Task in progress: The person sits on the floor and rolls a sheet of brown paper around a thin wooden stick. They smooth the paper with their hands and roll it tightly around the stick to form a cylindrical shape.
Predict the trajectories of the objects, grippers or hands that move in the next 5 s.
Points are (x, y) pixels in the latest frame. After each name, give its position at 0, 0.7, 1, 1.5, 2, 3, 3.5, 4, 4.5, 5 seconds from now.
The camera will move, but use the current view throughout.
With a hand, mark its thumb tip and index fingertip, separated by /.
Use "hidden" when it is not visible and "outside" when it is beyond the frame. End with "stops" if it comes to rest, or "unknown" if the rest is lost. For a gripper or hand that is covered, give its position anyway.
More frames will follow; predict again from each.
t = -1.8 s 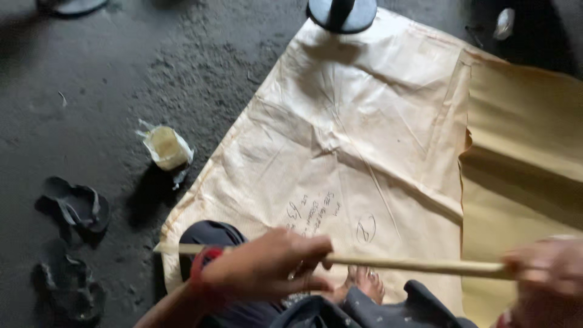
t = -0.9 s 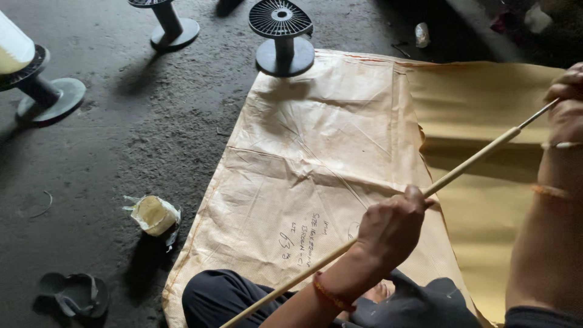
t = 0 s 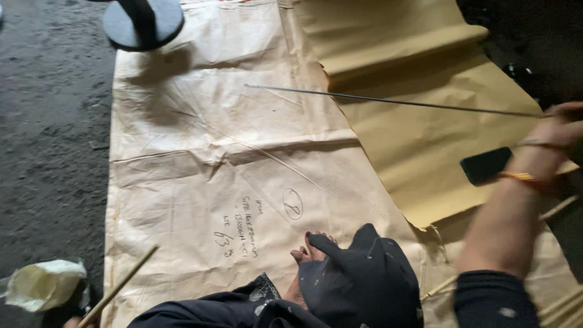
rolled brown paper tube: (117, 288) (416, 197) outside (561, 325) (561, 325) (561, 325) (561, 325) (561, 325) (561, 325) hidden
thin metal rod: (401, 102) (338, 142) (338, 142) (338, 142) (326, 157) (349, 198) stops
brown paper sheet: (419, 100) (419, 100) (419, 100) (419, 100) (419, 100) (426, 125) (386, 130) (258, 155) (228, 162) (231, 174)
left hand: (124, 299)/(116, 294) (333, 219)/(358, 205) (305, 235)/(318, 223) (352, 194)/(363, 173) (331, 181)/(338, 182) (385, 192)/(378, 202) (304, 195)/(307, 200) (111, 233)/(95, 233) outside/(239, 285) (240, 273)/(229, 241)
right hand: outside (419, 274)/(439, 267) outside (412, 232)/(416, 212) (426, 248)/(446, 221) (466, 185)/(506, 180) (427, 179)/(447, 159) (441, 157)/(475, 154) (369, 205)/(379, 184) (350, 216)/(352, 194)

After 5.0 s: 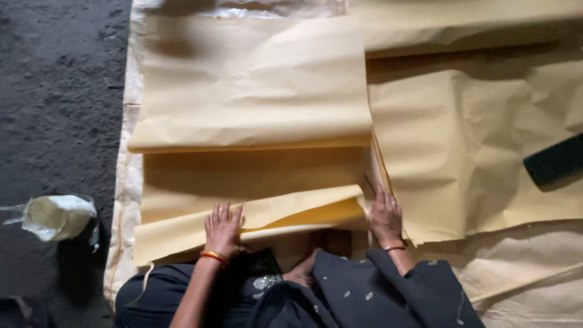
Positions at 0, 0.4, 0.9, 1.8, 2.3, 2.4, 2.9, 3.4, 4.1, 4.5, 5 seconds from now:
thin metal rod: (371, 185) (388, 193) (500, 175) (262, 206) (255, 224) (244, 228) (364, 211) (368, 226) (263, 245) (261, 222) (272, 224)
brown paper sheet: (251, 141) (249, 134) (242, 144) (220, 237) (133, 249) (165, 211) (234, 133) (244, 99) (221, 146) (230, 130) (238, 128)
left hand: (249, 239)/(242, 205) (244, 253)/(242, 208) (232, 235)/(232, 201) outside outside outside (204, 78)/(204, 80) (199, 61)/(197, 58) (219, 256)/(220, 246) (212, 219)/(214, 220) (255, 234)/(254, 216)
right hand: (375, 204)/(382, 182) (413, 221)/(414, 209) (511, 280)/(517, 273) (324, 192)/(315, 175) (316, 211)/(304, 191) (328, 211)/(319, 190) (418, 215)/(424, 205) (328, 245)/(324, 224) (331, 235)/(318, 211) (348, 211)/(334, 191) (324, 221)/(311, 203)

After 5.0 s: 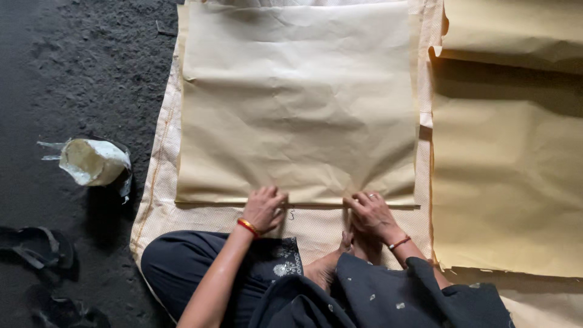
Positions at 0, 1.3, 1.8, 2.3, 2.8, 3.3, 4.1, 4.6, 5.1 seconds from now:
thin metal rod: (299, 204) (300, 215) (296, 217) (294, 189) (297, 193) (297, 197) (310, 208) (307, 189) (299, 194)
brown paper sheet: (301, 105) (295, 126) (291, 134) (299, 124) (295, 130) (294, 133) (316, 143) (307, 115) (295, 121)
left hand: (282, 211)/(285, 193) (268, 230)/(255, 205) (274, 218)/(272, 210) (233, 189)/(232, 186) (238, 195)/(233, 190) (248, 199)/(247, 193) (217, 207)/(217, 204) (226, 192)/(222, 187) (257, 194)/(242, 186)
right hand: (354, 214)/(346, 193) (375, 233)/(385, 208) (320, 216)/(313, 200) (403, 183)/(401, 178) (362, 198)/(371, 189) (370, 189)/(380, 176) (370, 215)/(378, 209) (371, 192)/(373, 184) (361, 187)/(373, 164)

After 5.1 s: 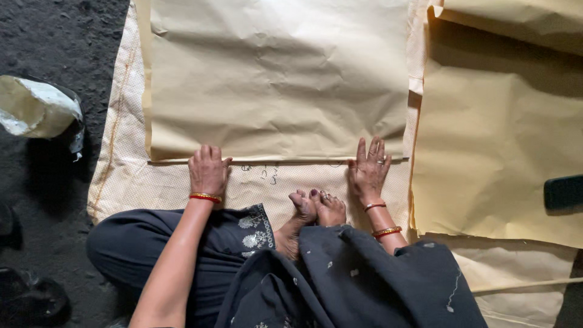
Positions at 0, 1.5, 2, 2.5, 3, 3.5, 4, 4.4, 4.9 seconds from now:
thin metal rod: (278, 161) (279, 167) (286, 158) (291, 160) (286, 160) (277, 166) (277, 165) (290, 162) (289, 161)
brown paper sheet: (278, 80) (271, 100) (288, 77) (294, 87) (291, 95) (275, 101) (280, 100) (296, 100) (298, 94)
left hand: (233, 158)/(217, 149) (237, 175)/(227, 163) (200, 151)/(201, 144) (234, 158)/(228, 156) (261, 154)/(262, 154) (206, 163)/(200, 160) (186, 161)/(171, 156) (271, 166)/(263, 158) (238, 159)/(233, 156)
right hand: (342, 156)/(356, 132) (339, 168)/(352, 158) (364, 167)/(378, 162) (318, 164)/(326, 162) (293, 164)/(286, 159) (342, 169)/(358, 164) (371, 170)/(389, 167) (295, 165)/(293, 158) (319, 161)/(324, 160)

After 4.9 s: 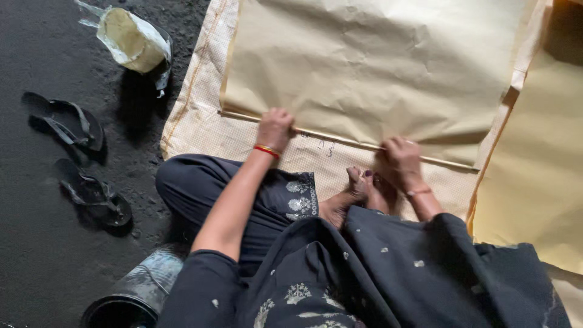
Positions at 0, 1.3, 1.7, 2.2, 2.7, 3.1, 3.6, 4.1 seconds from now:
thin metal rod: (346, 141) (342, 140) (334, 142) (332, 143) (337, 142) (338, 142) (339, 137) (343, 136)
brown paper sheet: (373, 73) (368, 78) (351, 86) (347, 87) (355, 88) (356, 87) (358, 88) (361, 91)
left hand: (296, 130)/(292, 126) (270, 126)/(261, 122) (322, 145)/(319, 134) (266, 132)/(256, 125) (263, 122)/(261, 123) (265, 128)/(259, 113) (297, 117)/(259, 103) (322, 128)/(322, 123)
right hand: (378, 149)/(383, 148) (434, 165)/(448, 163) (349, 147)/(350, 142) (429, 171)/(443, 165) (434, 164)/(444, 165) (423, 169)/(446, 158) (408, 147)/(456, 146) (414, 132)/(466, 135)

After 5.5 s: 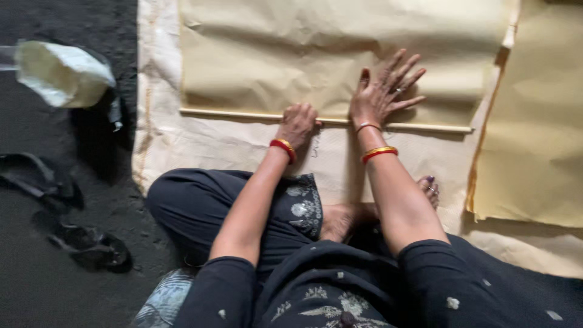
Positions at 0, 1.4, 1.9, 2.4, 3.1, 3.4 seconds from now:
brown paper sheet: (337, 60) (316, 71) (326, 68) (310, 78) (339, 83) (334, 76)
left hand: (322, 119)/(314, 111) (313, 136)/(309, 129) (308, 121)/(312, 115) (317, 134)/(309, 125) (333, 148)/(328, 136) (333, 126)/(327, 115)
right hand: (364, 69)/(402, 54) (371, 105)/(401, 88) (366, 95)/(398, 72) (358, 95)/(388, 72) (348, 117)/(378, 99) (356, 70)/(389, 52)

